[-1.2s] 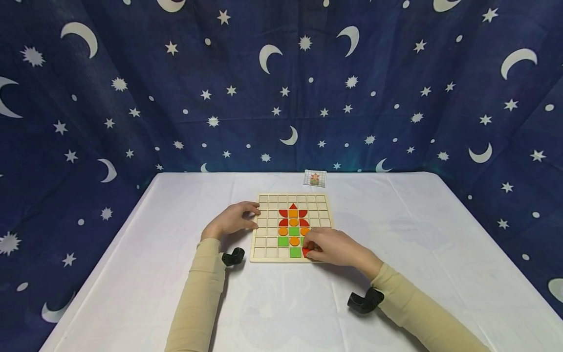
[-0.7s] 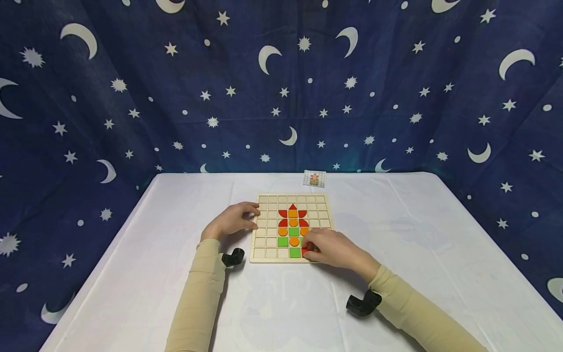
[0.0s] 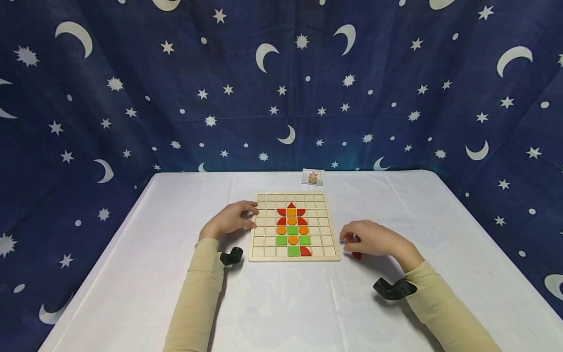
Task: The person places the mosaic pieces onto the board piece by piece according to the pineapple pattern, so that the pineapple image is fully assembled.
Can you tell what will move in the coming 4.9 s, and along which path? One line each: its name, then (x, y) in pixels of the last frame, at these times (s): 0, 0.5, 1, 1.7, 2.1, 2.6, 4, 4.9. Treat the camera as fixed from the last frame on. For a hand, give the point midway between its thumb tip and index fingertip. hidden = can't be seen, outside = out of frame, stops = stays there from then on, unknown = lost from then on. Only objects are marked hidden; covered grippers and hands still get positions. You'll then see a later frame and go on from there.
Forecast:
red quarter-circle mosaic piece: (356, 254) (356, 253) (356, 253) (351, 245) (350, 248) (350, 244) (281, 252) (281, 249)
right hand: (345, 248) (358, 252) (361, 256) (354, 251) (354, 249) (352, 248) (282, 257) (282, 254)

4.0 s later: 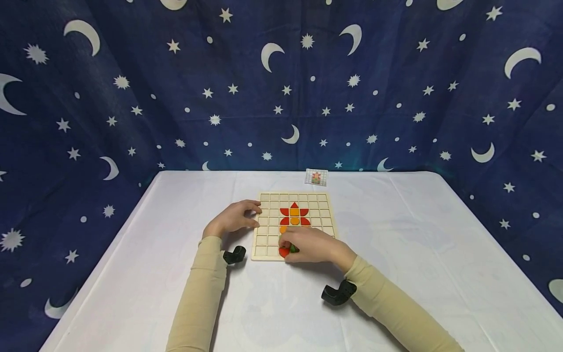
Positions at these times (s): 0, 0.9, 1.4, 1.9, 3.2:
right hand: (286, 256) (286, 253) (297, 247) (314, 254) unknown

